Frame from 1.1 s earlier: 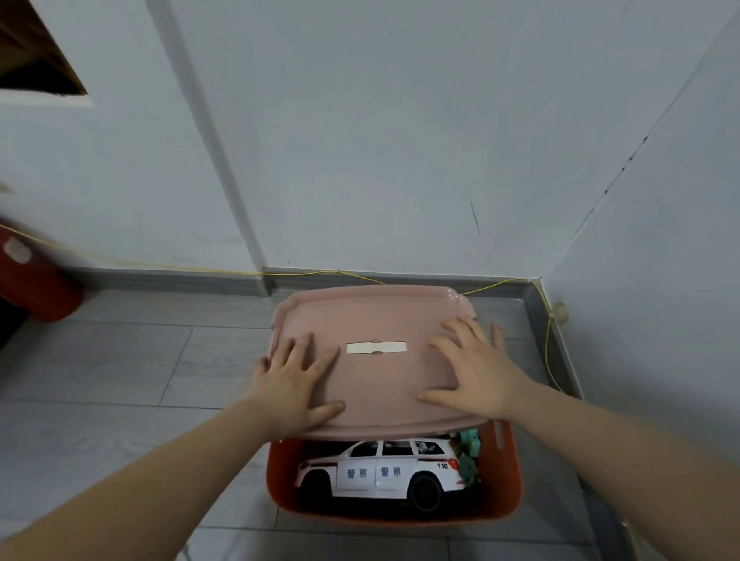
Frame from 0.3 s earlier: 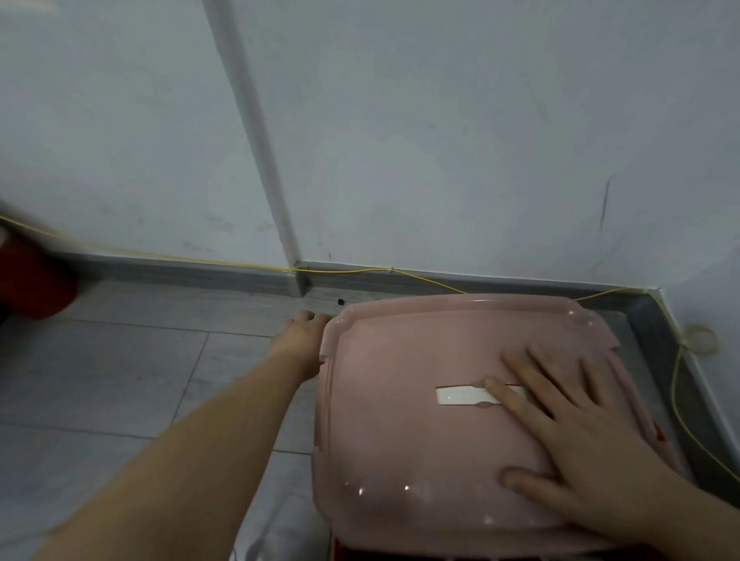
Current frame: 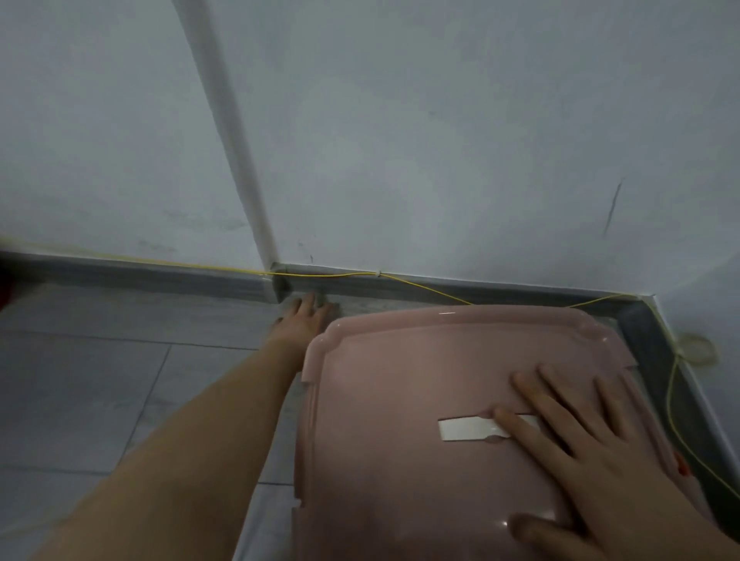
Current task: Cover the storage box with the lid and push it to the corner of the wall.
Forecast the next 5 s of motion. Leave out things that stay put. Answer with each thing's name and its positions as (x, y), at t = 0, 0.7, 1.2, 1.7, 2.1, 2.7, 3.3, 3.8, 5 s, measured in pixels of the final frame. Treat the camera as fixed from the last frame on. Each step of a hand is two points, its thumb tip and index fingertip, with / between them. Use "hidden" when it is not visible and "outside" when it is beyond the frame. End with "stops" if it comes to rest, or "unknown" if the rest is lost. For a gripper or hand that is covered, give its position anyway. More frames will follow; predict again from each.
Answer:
pink plastic lid: (486, 445) (472, 451) (500, 473) (509, 482) (539, 530) (549, 559) outside outside (677, 415)
red-orange storage box: outside outside outside outside outside outside hidden hidden (595, 515)
small black piece: (316, 317) (297, 334) hidden hidden hidden hidden hidden hidden hidden
left hand: (336, 335)/(330, 300) (299, 339)/(295, 336) (358, 340)/(372, 321) outside (452, 539)/(411, 437) outside/(356, 453) outside/(338, 491) outside/(352, 474) (664, 465)/(607, 350)
right hand: (512, 523)/(495, 408) (508, 520)/(494, 406) (538, 543)/(509, 409) (548, 556)/(525, 434) outside/(569, 477) outside/(675, 455) outside/(657, 485) outside/(657, 472) outside/(731, 350)

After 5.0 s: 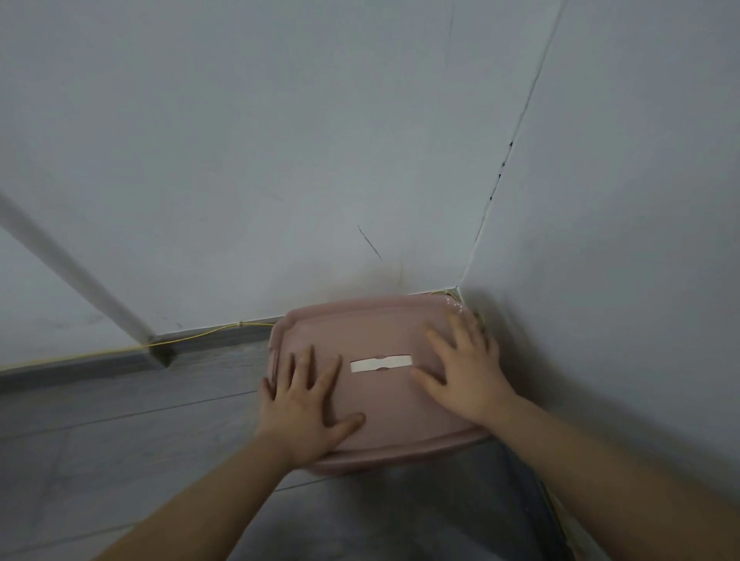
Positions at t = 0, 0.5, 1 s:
pink plastic lid: (382, 377) (403, 332) (410, 318)
red-orange storage box: (387, 460) (409, 410) (412, 396)
left hand: (362, 411)/(337, 346) (397, 359)/(363, 305) (406, 346)/(374, 295)
right hand: (413, 371)/(426, 325) (422, 341)/(431, 297) (427, 328)/(434, 285)

